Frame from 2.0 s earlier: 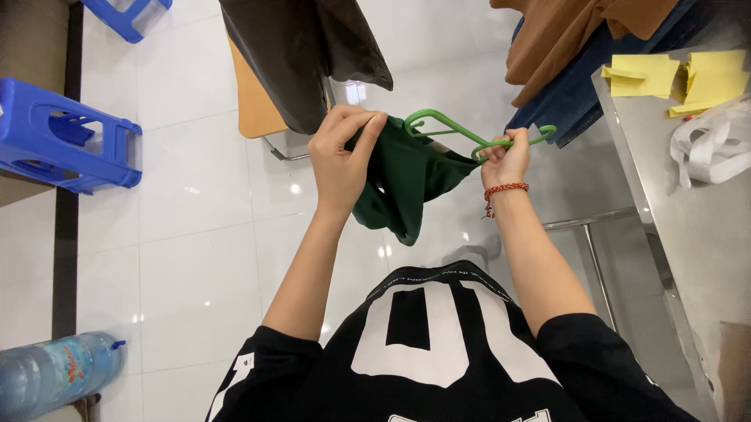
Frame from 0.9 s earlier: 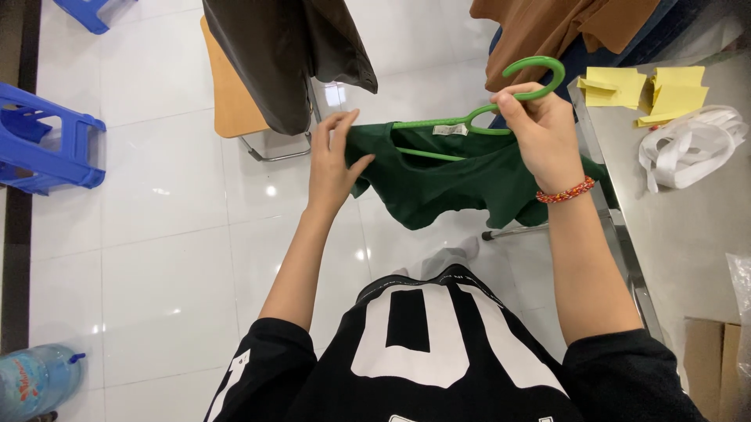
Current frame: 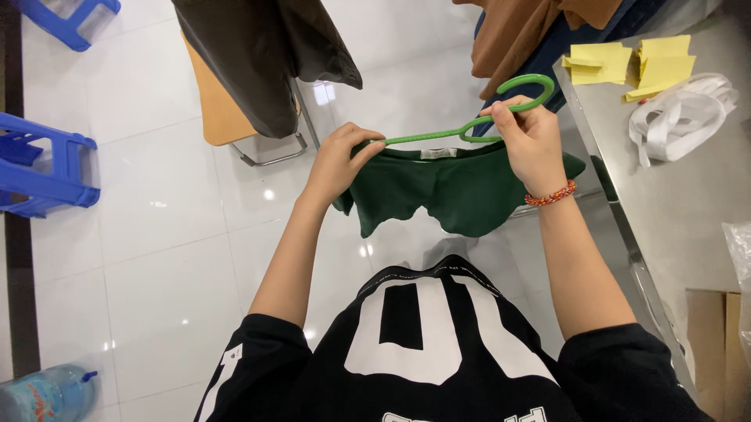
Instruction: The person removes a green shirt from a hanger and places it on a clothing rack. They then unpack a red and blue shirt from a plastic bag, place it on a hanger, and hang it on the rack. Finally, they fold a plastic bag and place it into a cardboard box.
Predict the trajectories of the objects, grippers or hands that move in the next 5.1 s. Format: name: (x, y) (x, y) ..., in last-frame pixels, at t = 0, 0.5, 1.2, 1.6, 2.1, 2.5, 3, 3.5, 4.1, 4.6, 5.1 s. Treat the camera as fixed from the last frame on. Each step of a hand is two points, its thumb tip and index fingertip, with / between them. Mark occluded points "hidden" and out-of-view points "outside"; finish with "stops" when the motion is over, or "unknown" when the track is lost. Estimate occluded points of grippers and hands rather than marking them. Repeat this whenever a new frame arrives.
dark green shirt: (446, 190) (466, 187) (462, 181) (452, 177) (419, 169) (411, 174) (546, 153) outside outside outside outside
green plastic hanger: (467, 131) (480, 129) (480, 135) (454, 128) (407, 122) (411, 116) (518, 57) outside outside outside hidden
left hand: (384, 144)/(383, 138) (384, 138)/(385, 132) (385, 151)/(382, 149) (414, 146)/(408, 136) (359, 134)/(358, 133) (364, 131)/(361, 126) (467, 55)/(466, 55) outside outside outside (566, 172)/(575, 172)
right hand: (496, 103)/(483, 115) (515, 97)/(502, 109) (512, 102)/(505, 113) (475, 100)/(469, 104) (510, 159)/(519, 126) (494, 164)/(506, 125) (595, 169)/(562, 153) (636, 25)/outside outside outside (669, 264)/(680, 250)

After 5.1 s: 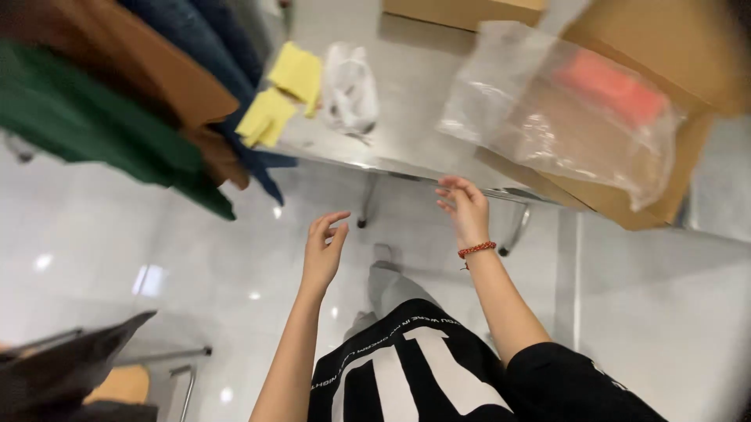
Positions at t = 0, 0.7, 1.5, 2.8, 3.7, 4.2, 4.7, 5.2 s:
clear plastic bag: (557, 117) (557, 117) (697, 135) (701, 175) (703, 179) (562, 200) (563, 243) (506, 274)
left hand: (343, 226)/(347, 215) (571, 179)/(546, 183) (508, 161)/(500, 159) (481, 172)/(479, 177) (472, 165)/(477, 167) (379, 223)/(378, 224) (470, 193)/(457, 165) (453, 223)/(451, 218)
right hand: (452, 192)/(445, 179) (671, 218)/(662, 213) (675, 217)/(666, 214) (693, 206)/(693, 205) (701, 189)/(699, 189) (651, 179)/(641, 178) (538, 221)/(526, 217) (503, 244)/(502, 237)

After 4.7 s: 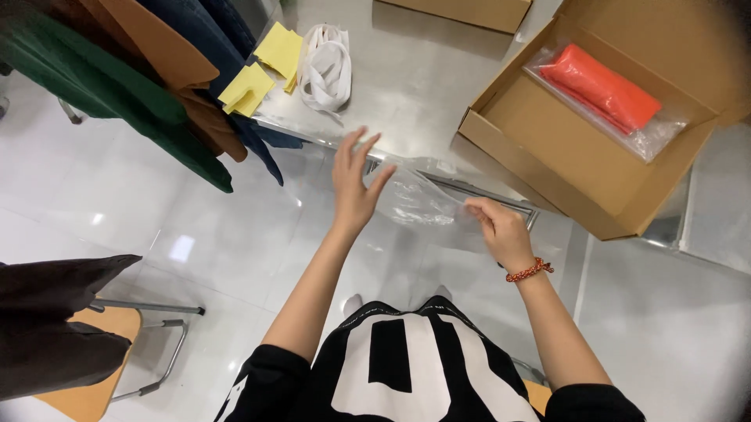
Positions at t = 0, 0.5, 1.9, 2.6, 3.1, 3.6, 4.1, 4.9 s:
clear plastic bag: (420, 205) (398, 219) (361, 225) (370, 230) (343, 208) (350, 202) (392, 220) (607, 233)
left hand: (394, 167)/(378, 136) (371, 194)/(370, 189) (252, 219)/(296, 238) (292, 263)/(302, 254) (237, 217)/(236, 222) (236, 204)/(231, 153) (298, 228)/(304, 199) (563, 173)/(574, 138)
right hand: (476, 210)/(465, 204) (425, 224)/(426, 218) (416, 229)/(408, 232) (436, 253)/(430, 251) (426, 214)/(423, 222) (423, 211)/(446, 166) (474, 221)/(474, 218) (685, 312)/(722, 302)

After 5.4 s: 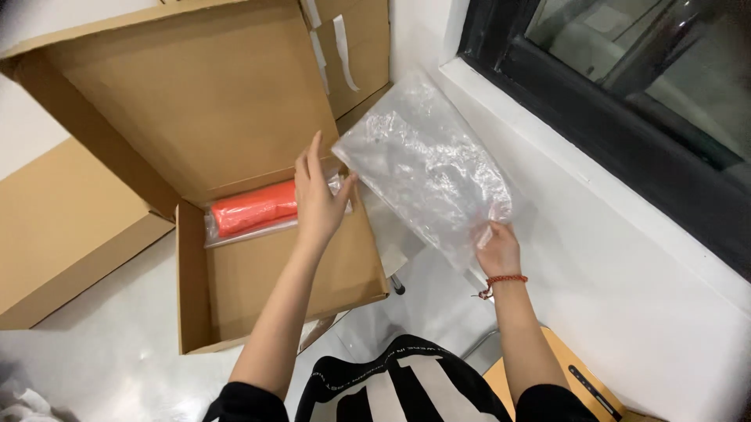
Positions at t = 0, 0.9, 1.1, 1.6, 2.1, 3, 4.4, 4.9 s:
clear plastic bag: (428, 170) (435, 169) (433, 168) (450, 169) stops
clear plastic bag: (268, 213) (268, 213) (268, 213) (268, 213) (268, 213) (259, 234) (237, 255) (215, 295)
orange-red shirt: (256, 209) (256, 209) (256, 209) (256, 209) (256, 209) (233, 235) (224, 250) (181, 284)
left hand: (354, 178)/(318, 132) (371, 230)/(380, 210) (366, 226)/(374, 205) (360, 222)/(357, 200) (290, 264)/(271, 255) (273, 260)/(283, 255) (250, 256)/(266, 252) (165, 342)/(172, 298)
right hand: (488, 213)/(488, 208) (471, 203)/(487, 195) (466, 207)/(499, 199) (426, 185)/(422, 168) (311, 241)/(334, 211) (276, 229)/(276, 234) (306, 273)/(302, 280) (306, 264)/(301, 261)

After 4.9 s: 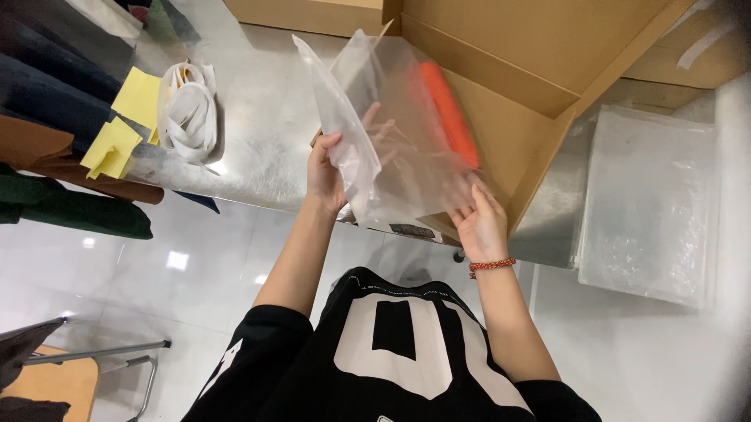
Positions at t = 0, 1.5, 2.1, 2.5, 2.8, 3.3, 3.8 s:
clear plastic bag: (393, 135) (356, 224) (370, 263) (368, 250) (363, 253) (359, 234) (377, 249)
orange-red shirt: (447, 114) (193, 278) stops
left hand: (343, 135)/(370, 106) (260, 244)/(271, 232) (279, 281)/(292, 248) (282, 278)/(291, 257) (283, 277)/(289, 268) (256, 250)/(258, 247) (313, 273)/(310, 270)
right hand: (474, 183)/(470, 175) (359, 309)/(356, 309) (434, 370)/(433, 346) (338, 334)/(359, 315) (269, 309)/(291, 280) (386, 323)/(421, 312) (396, 352)/(432, 330)

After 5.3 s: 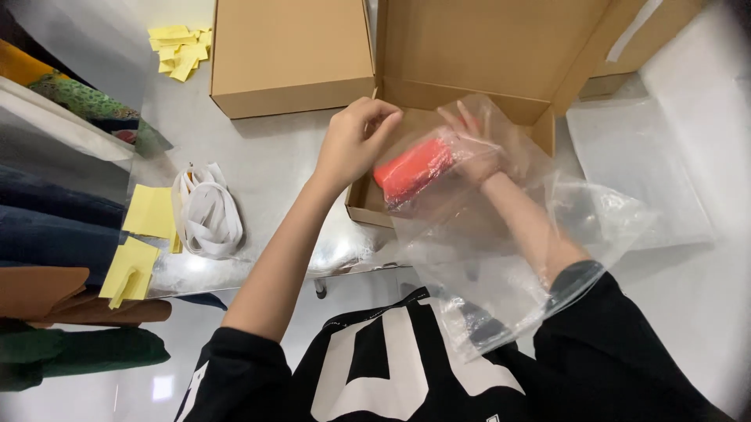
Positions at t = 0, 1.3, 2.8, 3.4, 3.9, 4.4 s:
clear plastic bag: (499, 229) (406, 121) (450, 243) (450, 243) hidden hidden
orange-red shirt: (417, 168) (547, 107) outside outside outside outside
left hand: (399, 118)/(400, 116) (273, 125)/(278, 135) (390, 371)/(381, 356) outside outside outside
right hand: (446, 143)/(437, 127) (558, 149)/(580, 128) (425, 394)/(421, 356) outside outside outside

